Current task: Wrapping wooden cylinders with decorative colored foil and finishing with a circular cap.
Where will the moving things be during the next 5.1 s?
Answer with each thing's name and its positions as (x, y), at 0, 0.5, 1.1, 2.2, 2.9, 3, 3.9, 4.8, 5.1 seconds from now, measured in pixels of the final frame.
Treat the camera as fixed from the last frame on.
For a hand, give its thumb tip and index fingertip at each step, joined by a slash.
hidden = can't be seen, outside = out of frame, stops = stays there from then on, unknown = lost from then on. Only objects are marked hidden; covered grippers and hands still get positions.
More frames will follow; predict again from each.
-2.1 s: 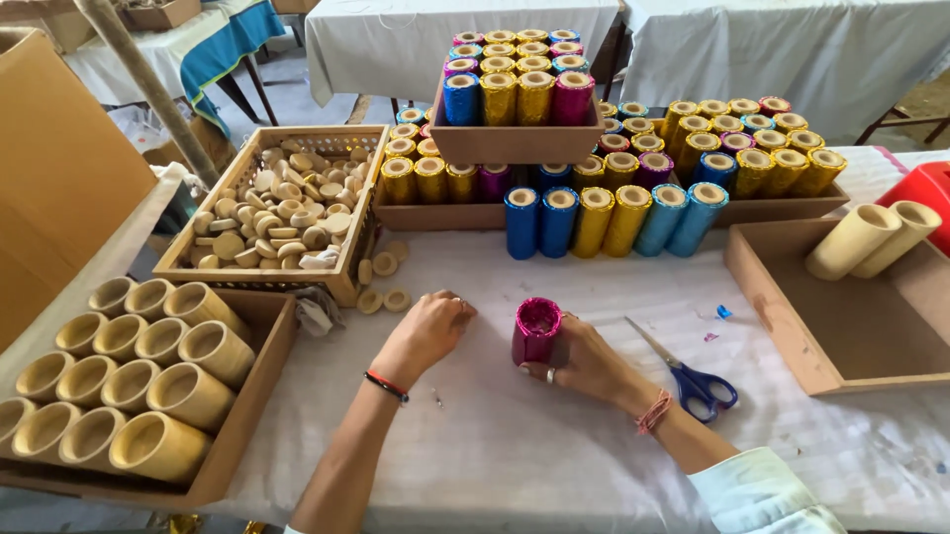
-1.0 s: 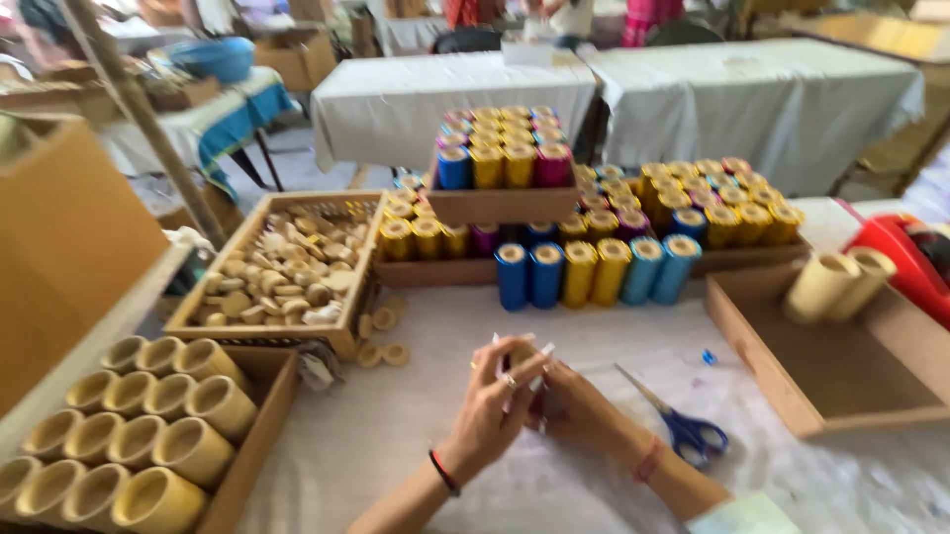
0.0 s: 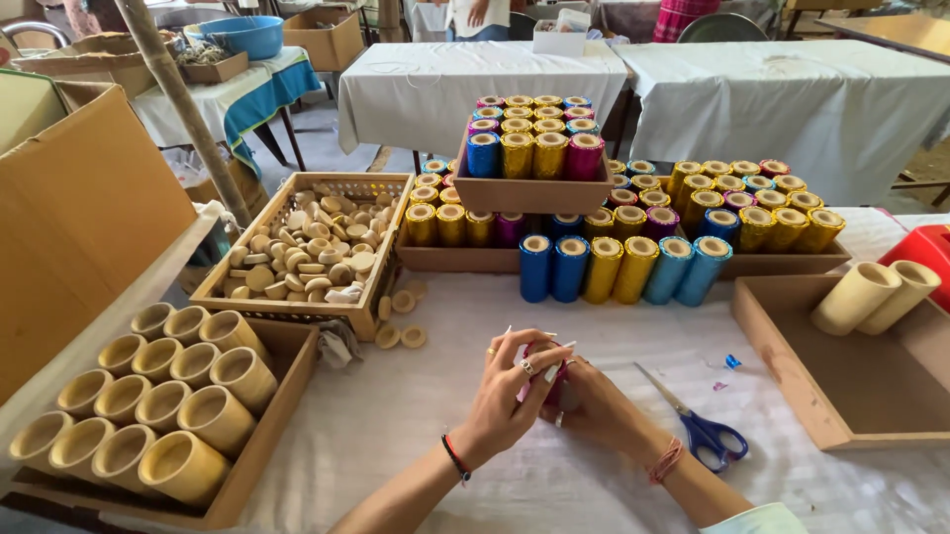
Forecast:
magenta foil-wrapped cylinder: (552, 386) (547, 377) (554, 377) (555, 383) (548, 380) (551, 377) (551, 376) (501, 285) (494, 281)
round wooden cap: hidden (550, 360) (554, 363) hidden (551, 362) (557, 354) (559, 353) (507, 264) (497, 260)
left hand: (549, 372)/(568, 349) (556, 381)/(567, 345) (555, 385)/(564, 340) (558, 389)/(567, 346) (565, 412)/(531, 328) (564, 413)/(543, 333) (561, 408)/(548, 348) (514, 311)/(484, 280) (512, 307)/(483, 277)
right hand: (538, 412)/(539, 367) (546, 414)/(541, 370) (563, 419)/(550, 378) (590, 362)/(577, 302) (555, 411)/(542, 322) (558, 405)/(545, 336) (551, 379)/(554, 330) (543, 403)/(545, 351) (543, 403)/(545, 354)

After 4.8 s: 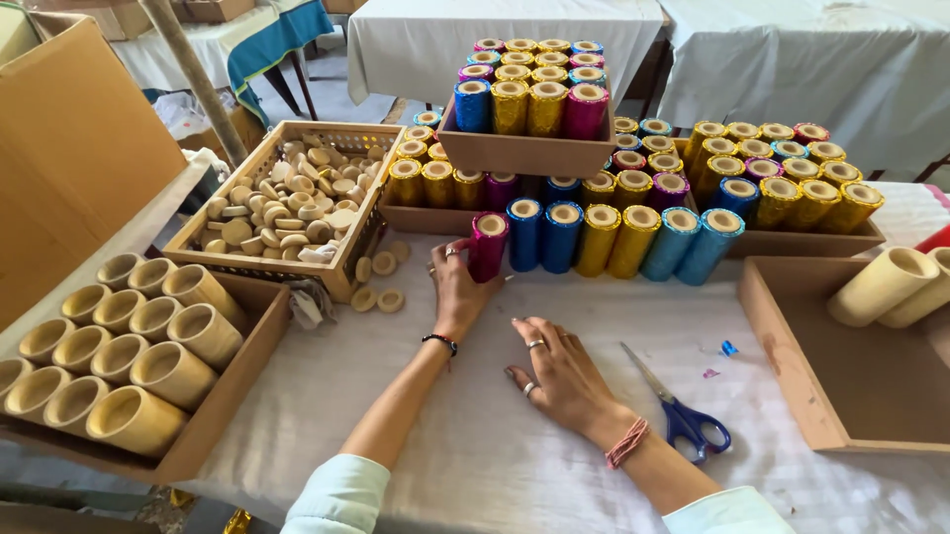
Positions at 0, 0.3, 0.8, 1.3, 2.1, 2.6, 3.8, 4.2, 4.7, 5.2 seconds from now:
magenta foil-wrapped cylinder: (487, 246) (480, 242) (489, 233) (489, 227) (490, 226) (490, 227) (482, 225) stops
round wooden cap: (491, 224) (481, 219) (491, 211) (491, 203) (492, 204) (492, 205) (481, 201) stops
left hand: (497, 274)/(466, 240) (495, 270)/(466, 237) (493, 265)/(472, 233) (493, 260)/(475, 228) (494, 259)/(477, 229) (496, 257)/(476, 226) outside outside outside outside
right hand: (511, 371)/(518, 318) (512, 371)/(518, 322) (511, 372)/(516, 326) (511, 371)/(517, 328) (511, 371)/(518, 335) (512, 371)/(519, 335) (518, 348)/(516, 317) (522, 332)/(525, 312) (522, 333)/(524, 310) (517, 364)/(515, 331)

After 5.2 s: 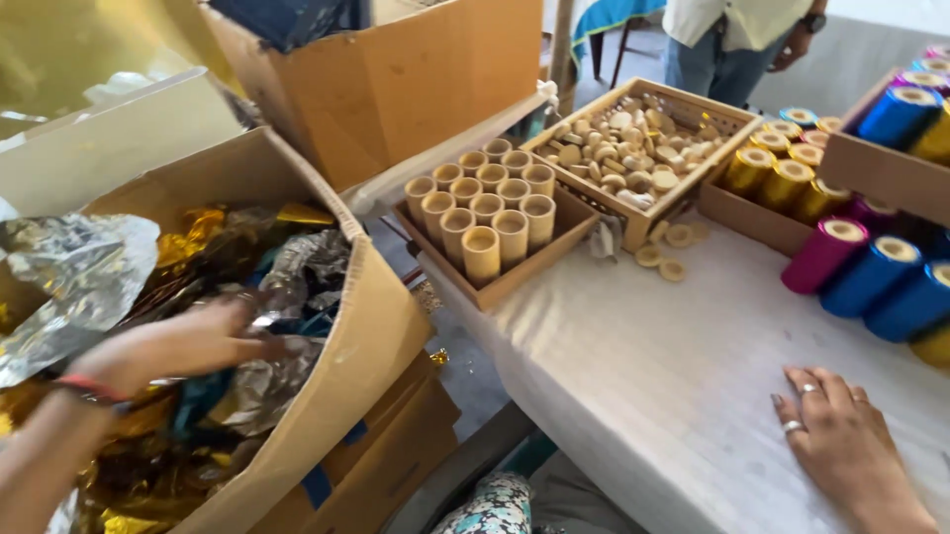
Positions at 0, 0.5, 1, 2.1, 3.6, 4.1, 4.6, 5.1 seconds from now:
round wooden cap: (672, 270) (672, 270) (672, 270) (672, 270) hidden hidden (826, 364) (830, 368)
white wiping cloth: (606, 237) (606, 237) (606, 237) (656, 258) (852, 338) (853, 362) (851, 369) (874, 352)
left hand: (289, 350)/(270, 292) (589, 284)/(565, 266) (686, 301)/(708, 271) (647, 277)/(640, 271) (809, 343)/(835, 339) (821, 354)/(824, 349) (825, 370)/(840, 354) (819, 352)/(843, 362)
right hand: (783, 403)/(796, 372) (778, 405)/(790, 374) (846, 427)/(870, 404) (808, 412)/(839, 378) (825, 384)/(831, 348) (845, 392)/(862, 364) (856, 407)/(852, 374) (862, 407)/(855, 373)

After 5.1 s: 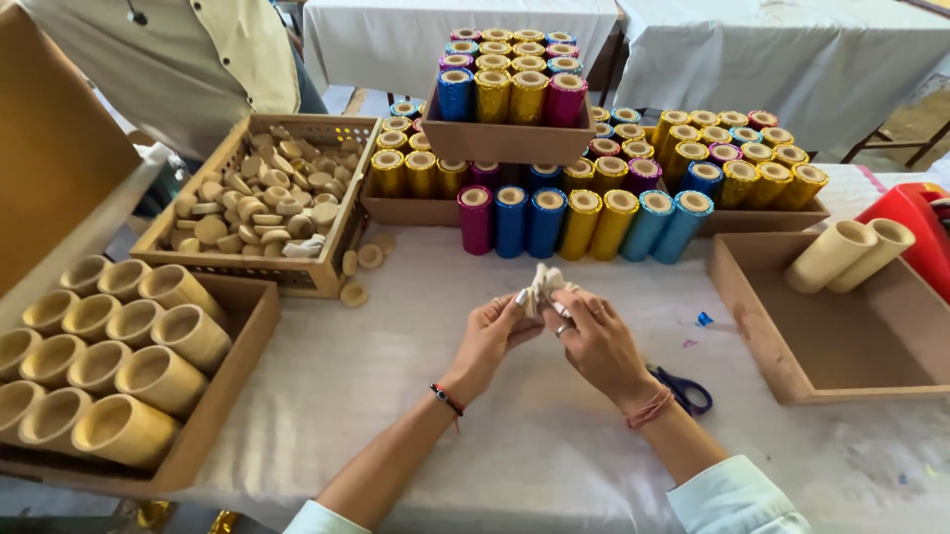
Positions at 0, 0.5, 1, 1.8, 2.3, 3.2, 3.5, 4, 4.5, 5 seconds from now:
white wiping cloth: (545, 289) (564, 273) (523, 282) (535, 307) (525, 293) (552, 313) (538, 307) (514, 302) (546, 301) (785, 190)
plain wooden cylinder: (830, 255) (830, 255) (830, 255) (830, 255) (830, 255) (830, 255) (830, 255) (830, 255) (830, 255) (859, 234)
left hand: (521, 301)/(538, 296) (529, 307)/(542, 293) (516, 303)/(524, 293) (525, 312)/(532, 304) (513, 303)/(531, 307) (535, 321)/(538, 297) (522, 307)/(535, 294) (512, 318)/(523, 296) (536, 313)/(529, 299) (522, 314)/(528, 287)
right hand: (563, 330)/(546, 308) (581, 300)/(570, 282) (543, 322)/(536, 291) (543, 329)/(539, 305) (557, 327)/(538, 313) (564, 328)/(548, 316) (560, 336)/(545, 317) (540, 336)/(528, 305) (563, 322)/(558, 295) (795, 221)/(796, 205)

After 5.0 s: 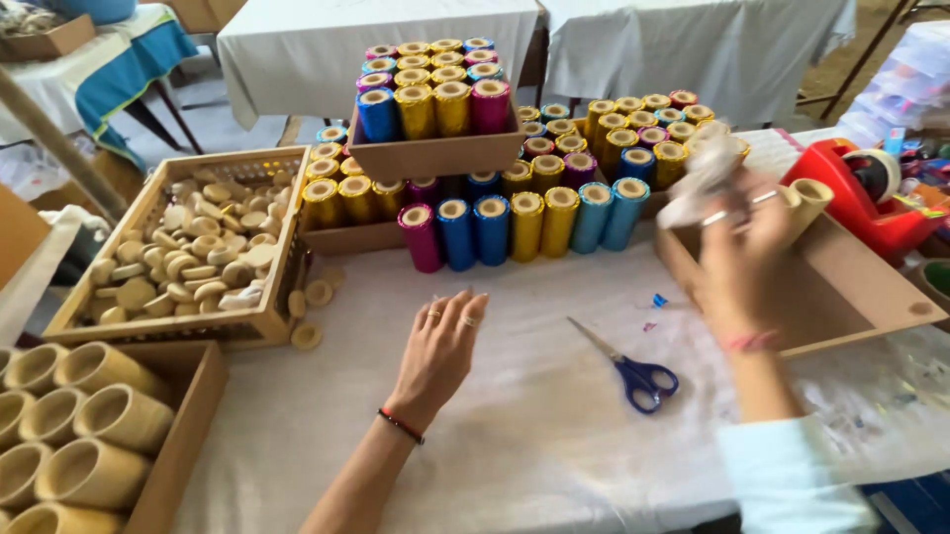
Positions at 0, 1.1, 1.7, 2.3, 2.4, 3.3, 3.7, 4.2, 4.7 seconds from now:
white wiping cloth: (704, 175) (531, 281) (523, 285) (463, 304) (486, 277) (524, 290) (481, 317) (513, 334) (525, 329)
plain wooden cylinder: (773, 208) (494, 302) (513, 330) (481, 337) (497, 339) (513, 346) (460, 319) (490, 333) (500, 337)
left hand: (473, 326)/(476, 298) (497, 329)/(479, 290) (527, 356)/(492, 312) (472, 325)/(496, 333) (476, 324)/(501, 331) (533, 387)/(481, 310) (501, 363)/(428, 279) (531, 376)/(461, 291) (538, 386)/(466, 298)
right hand: (716, 204)/(715, 188) (519, 284)/(513, 286) (544, 276)/(531, 289) (500, 327)/(484, 298) (518, 314)/(504, 282) (535, 299)/(514, 283) (508, 336)/(488, 312) (527, 326)/(502, 318) (519, 334)/(496, 316)

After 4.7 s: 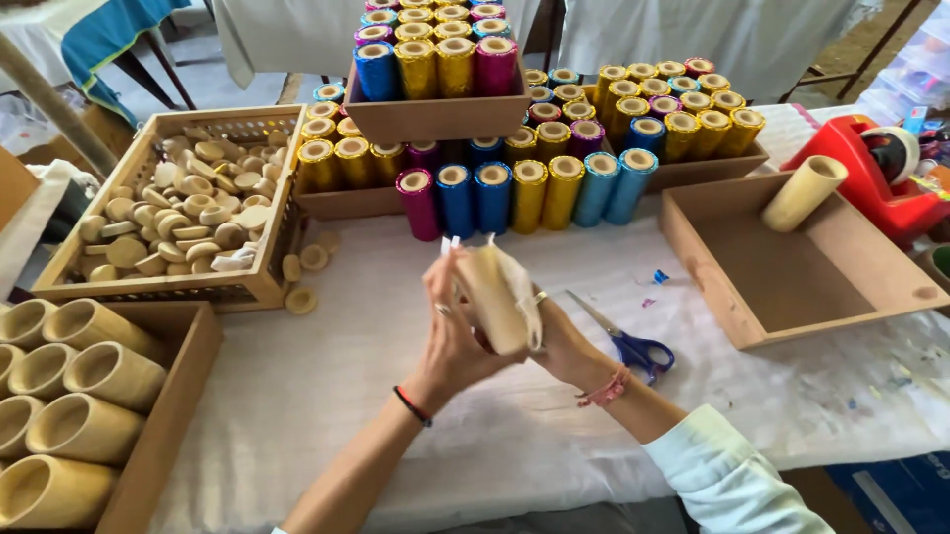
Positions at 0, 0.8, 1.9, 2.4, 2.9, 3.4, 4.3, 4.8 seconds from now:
white wiping cloth: (521, 294) (492, 316) (508, 300) (498, 308) (490, 321) (525, 309) (509, 284) (512, 262)
left hand: (531, 348)/(459, 259) (501, 340)/(465, 258) (514, 353)/(485, 262) (521, 348)/(496, 267) (516, 343)/(474, 250) (530, 349)/(488, 272) (517, 320)/(460, 280) (490, 303)/(481, 246)
right hand: (514, 298)/(493, 281) (484, 320)/(492, 274) (504, 310)/(506, 287) (495, 309)/(494, 282) (485, 320)/(490, 287) (517, 289)/(483, 294) (516, 290)/(489, 290) (519, 280)/(519, 258)

